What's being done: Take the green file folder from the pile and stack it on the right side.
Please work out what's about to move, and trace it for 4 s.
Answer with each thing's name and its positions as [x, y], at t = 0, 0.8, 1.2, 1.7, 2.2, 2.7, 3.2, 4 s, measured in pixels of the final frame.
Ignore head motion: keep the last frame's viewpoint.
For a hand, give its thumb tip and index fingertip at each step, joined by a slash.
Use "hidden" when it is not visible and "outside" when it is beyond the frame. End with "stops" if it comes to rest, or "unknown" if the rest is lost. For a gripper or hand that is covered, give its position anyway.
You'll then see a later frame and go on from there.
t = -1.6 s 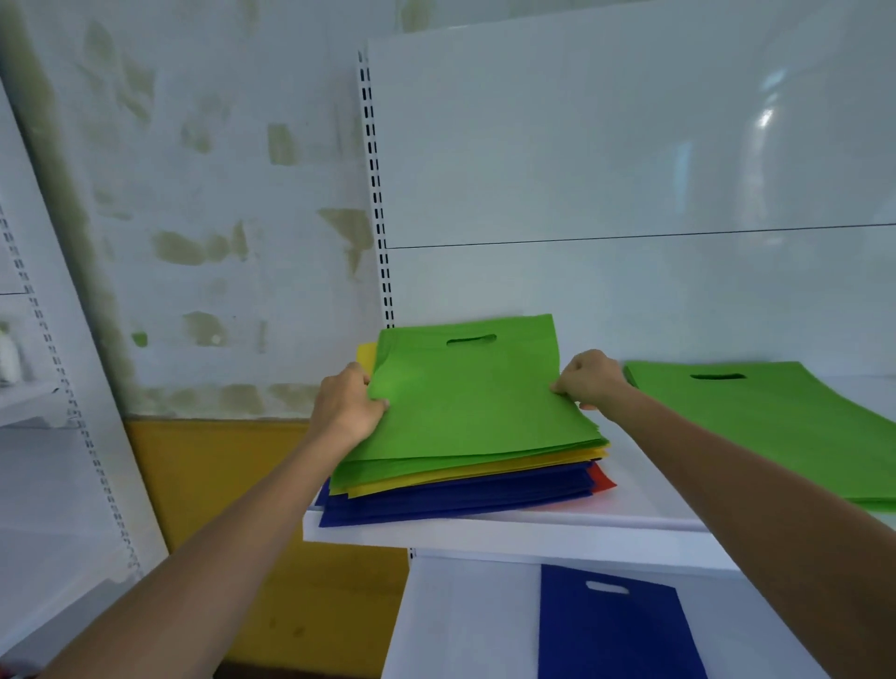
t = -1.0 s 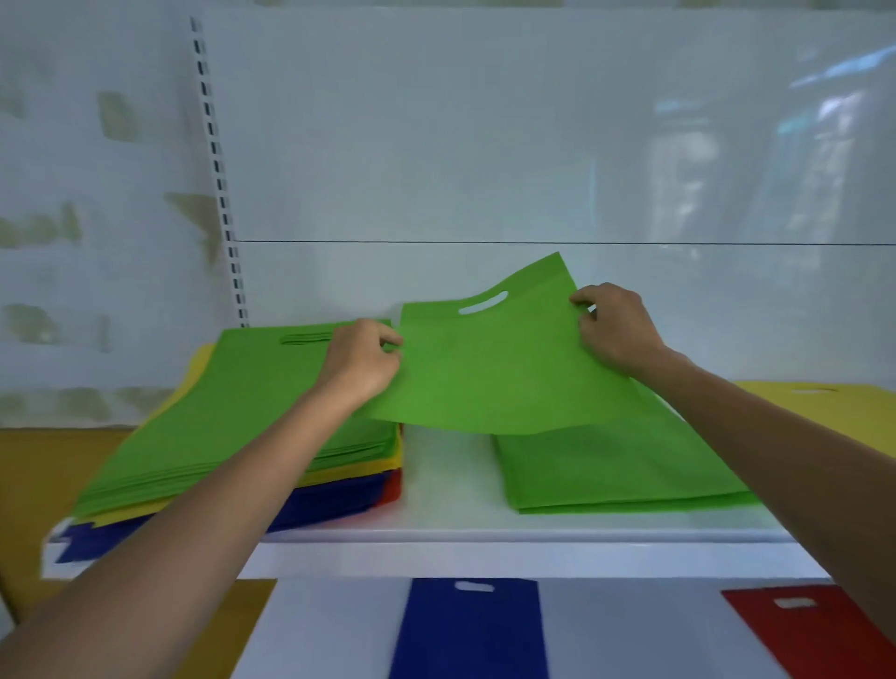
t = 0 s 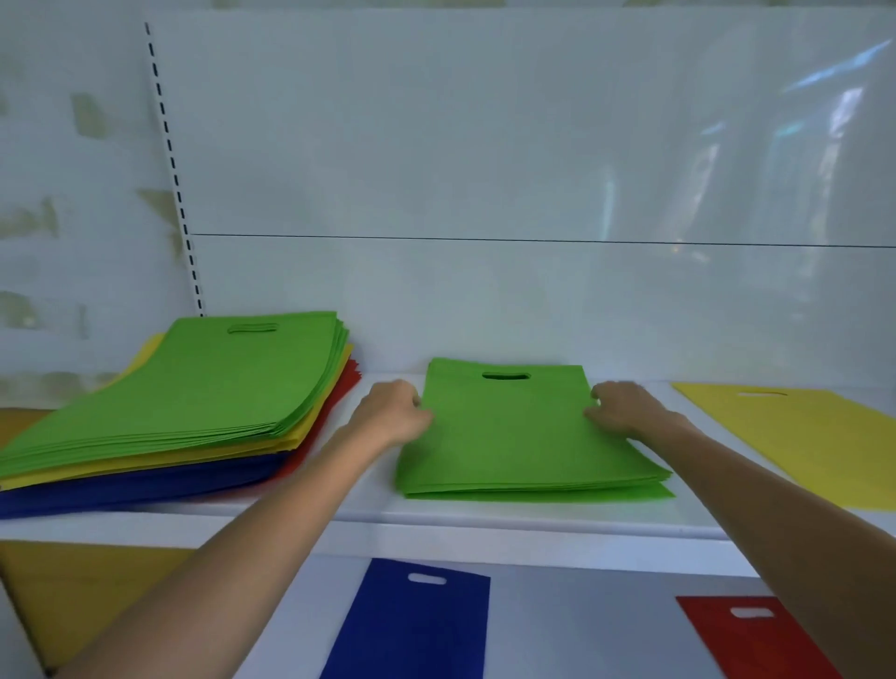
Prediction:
green flat bag with handle slot: [511, 427] [487, 406] [487, 406] [487, 406] [487, 406] hidden hidden hidden
green flat bag with handle slot: [217, 378] [271, 379] [275, 374] [319, 369] [497, 366] [509, 423] stops
green flat bag with handle slot: hidden hidden hidden [195, 395] [195, 395] [195, 395] [195, 395] [209, 378]
left hand: [424, 413]/[421, 410] [99, 397]/[76, 409] [103, 390]/[91, 391] [151, 351]/[178, 341] [388, 356]/[394, 347] [420, 427]/[417, 426] [281, 332]/[288, 343] [110, 394]/[77, 401]
right hand: [586, 408]/[593, 397] [287, 352]/[308, 373] [299, 370]/[321, 375] [363, 338]/[369, 306] [558, 345]/[572, 334] [573, 413]/[583, 404] [461, 334]/[468, 320] [293, 382]/[315, 380]

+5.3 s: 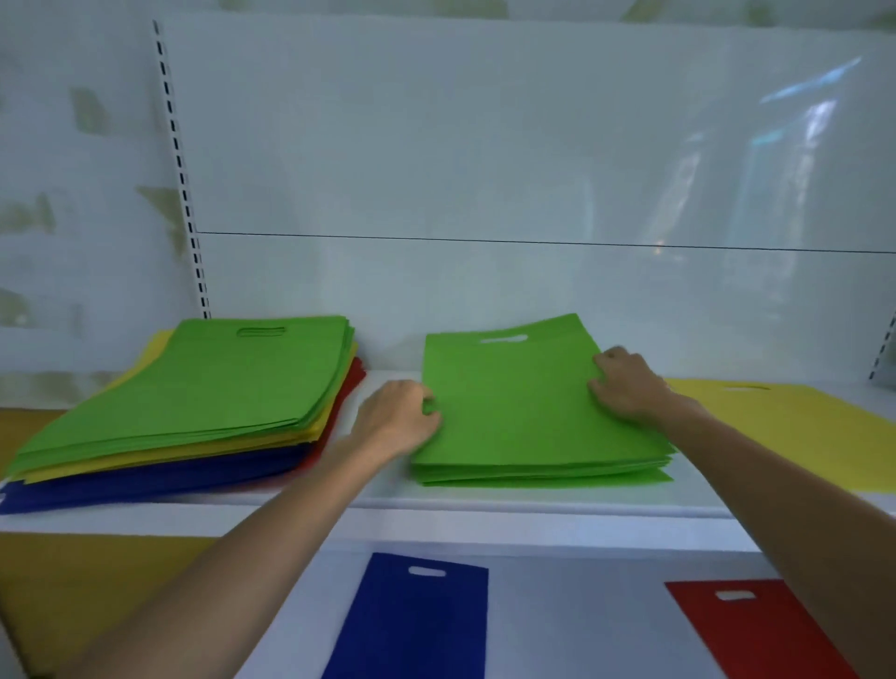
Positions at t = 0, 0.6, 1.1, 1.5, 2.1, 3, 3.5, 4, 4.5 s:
green flat bag with handle slot: [518, 399] [503, 415] [503, 415] [503, 415] [503, 415] hidden hidden hidden hidden
green flat bag with handle slot: [224, 381] [224, 381] [224, 381] [221, 382] [336, 337] [513, 418] [521, 408] stops
left hand: [434, 408]/[431, 399] [429, 357]/[415, 367] [117, 385]/[135, 381] [114, 397]/[86, 407] [216, 322]/[232, 317] [434, 426]/[435, 425] [369, 343]/[370, 333] [115, 385]/[100, 400] [112, 399]/[97, 399]
right hand: [591, 379]/[598, 366] [557, 351]/[566, 333] [346, 329]/[361, 318] [318, 378]/[338, 372] [424, 293]/[422, 292] [575, 409]/[585, 409] [503, 334]/[513, 326] [325, 351]/[337, 361] [319, 378]/[340, 377]

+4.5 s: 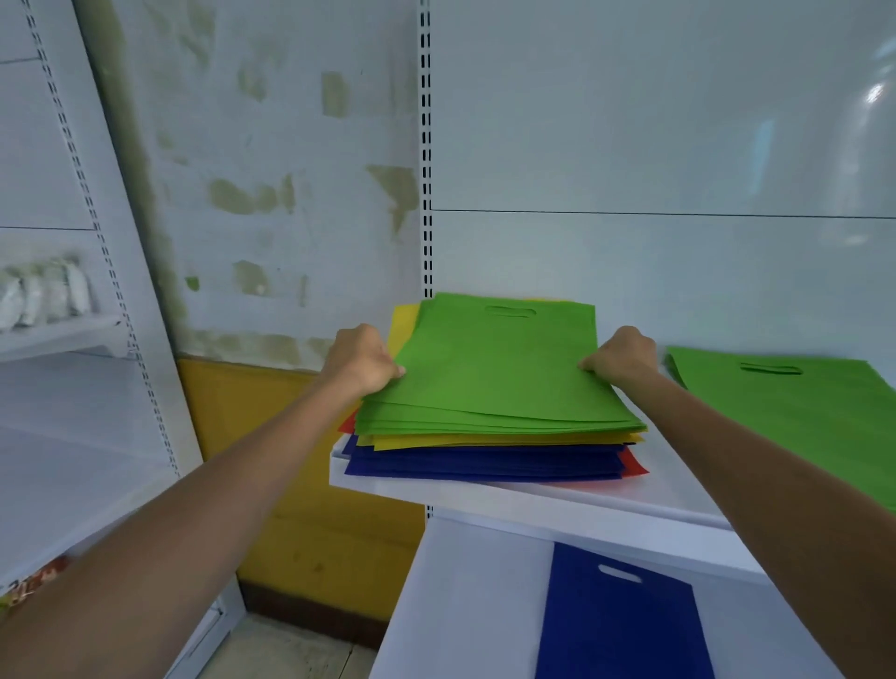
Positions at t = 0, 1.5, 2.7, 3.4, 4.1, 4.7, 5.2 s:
green flat bag with handle slot: [501, 364] [836, 433] [829, 430] [829, 430] [829, 430] hidden hidden
green flat bag with handle slot: hidden [539, 368] [503, 365] [513, 363] [861, 364] outside [854, 422]
left hand: [403, 370]/[387, 369] [742, 427]/[725, 417] [402, 359]/[388, 378] [432, 354]/[424, 329] [701, 345]/[696, 340] [749, 425]/[728, 425] [609, 328]/[608, 332]
right hand: [576, 364]/[602, 366] outside [574, 341]/[595, 347] [616, 350]/[616, 349] outside outside [769, 345]/[759, 334]

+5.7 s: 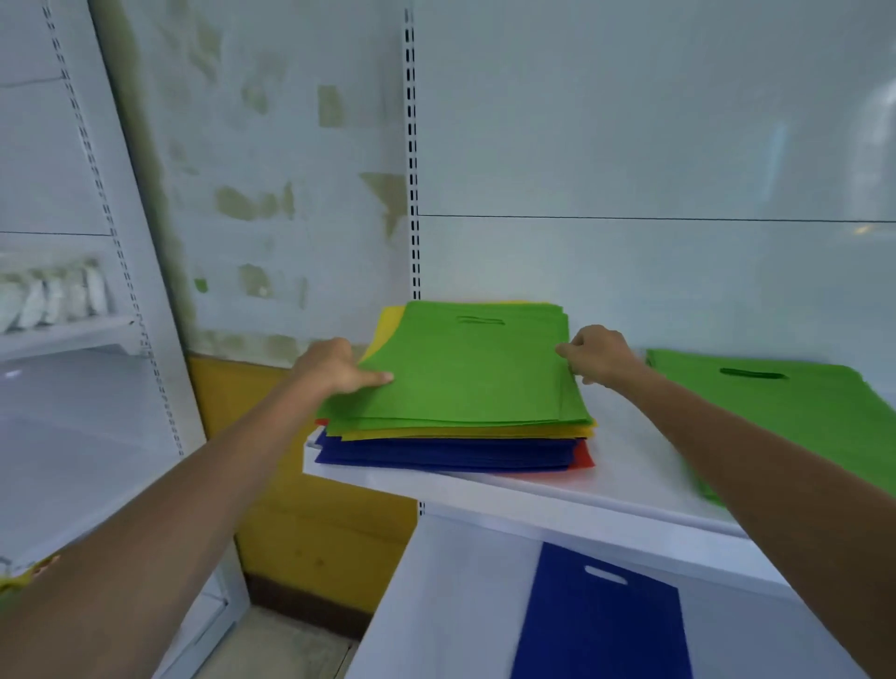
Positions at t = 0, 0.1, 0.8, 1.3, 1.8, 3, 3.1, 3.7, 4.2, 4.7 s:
green flat bag with handle slot: [469, 367] [468, 367] [552, 356] [807, 370] [839, 444] [811, 438] [811, 438] [811, 438] [811, 438] hidden
green flat bag with handle slot: hidden hidden [440, 388] [440, 388] [440, 388] [468, 370] [461, 369] [464, 369] [675, 357] [843, 442]
left hand: [394, 372]/[352, 368] [395, 373]/[361, 372] [449, 351]/[462, 341] [668, 348]/[666, 339] [717, 438]/[689, 435] [383, 372]/[379, 388] [373, 366]/[377, 373] [379, 369]/[363, 354] [556, 324]/[559, 328] [752, 441]/[711, 426]
right hand: [562, 346]/[575, 366] [540, 349]/[570, 360] [672, 325]/[658, 304] outside [893, 440]/outside [552, 353]/[578, 363] [535, 367]/[562, 385] [549, 365]/[555, 363] [777, 315]/[769, 304] outside

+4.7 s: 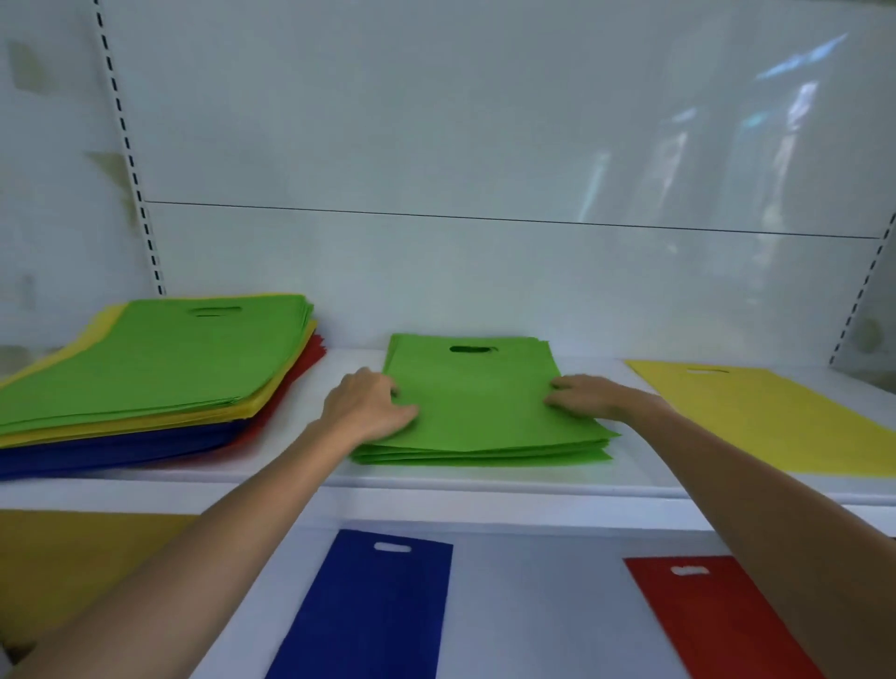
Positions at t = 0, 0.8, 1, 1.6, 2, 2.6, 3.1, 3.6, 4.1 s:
green flat bag with handle slot: [476, 396] [440, 397] [440, 397] [440, 397] [440, 397] [440, 397] hidden hidden hidden
green flat bag with handle slot: [175, 361] [175, 361] [175, 361] [217, 361] [198, 352] [364, 307] [467, 391] [455, 400] [455, 400]
left hand: [414, 404]/[397, 396] [226, 329]/[237, 328] [58, 352]/[81, 359] [52, 376]/[30, 386] [24, 364]/[29, 368] [256, 303]/[261, 298] [388, 403]/[387, 396] [342, 338]/[342, 336] [34, 361]/[22, 380]
right hand: [544, 394]/[552, 379] [382, 313]/[385, 292] [302, 327]/[317, 312] [262, 356]/[278, 357] [268, 327]/[280, 331] [445, 285]/[449, 257] [546, 387]/[545, 387] [499, 332]/[499, 320] [294, 324]/[310, 326]

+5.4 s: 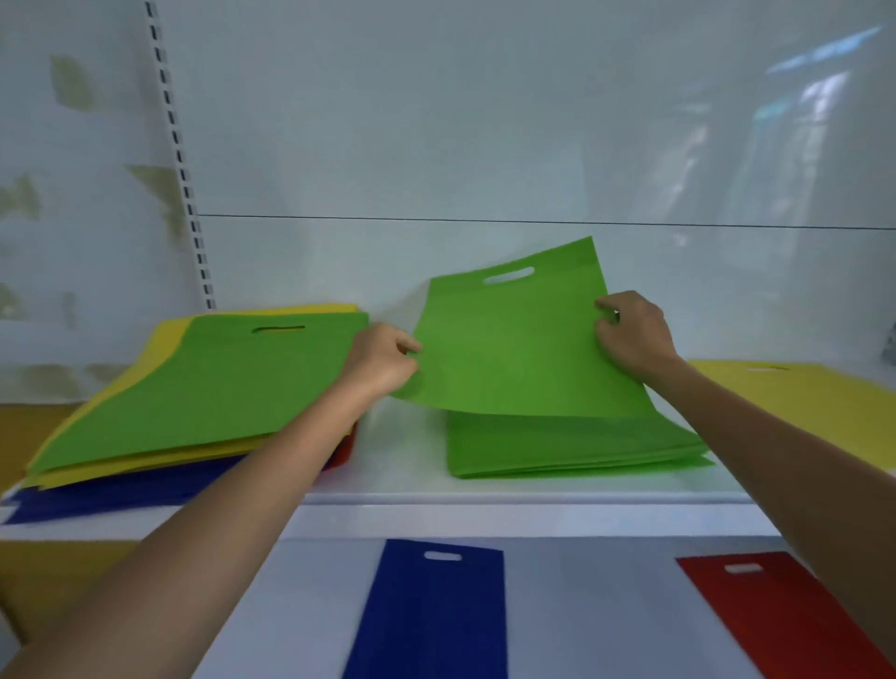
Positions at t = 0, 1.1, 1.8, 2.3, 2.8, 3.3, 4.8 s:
green flat bag with handle slot: [515, 340] [516, 394] [516, 394] [516, 394] [516, 394] hidden hidden
green flat bag with handle slot: [231, 385] [231, 385] [157, 378] [208, 357] [466, 327] [571, 403] [519, 392]
green flat bag with handle slot: hidden hidden hidden [223, 380] [223, 380] [223, 380] [285, 376]
left hand: [410, 359]/[415, 342] [238, 365]/[256, 367] [164, 384]/[118, 412] [158, 374]/[158, 362] [379, 327]/[383, 323] [484, 404]/[470, 403] [147, 398]/[123, 397]
right hand: [605, 320]/[599, 297] [440, 335]/[445, 326] [339, 372]/[359, 373] [376, 345]/[378, 336] [551, 292]/[565, 281] [612, 387]/[621, 384] [352, 365]/[356, 367]

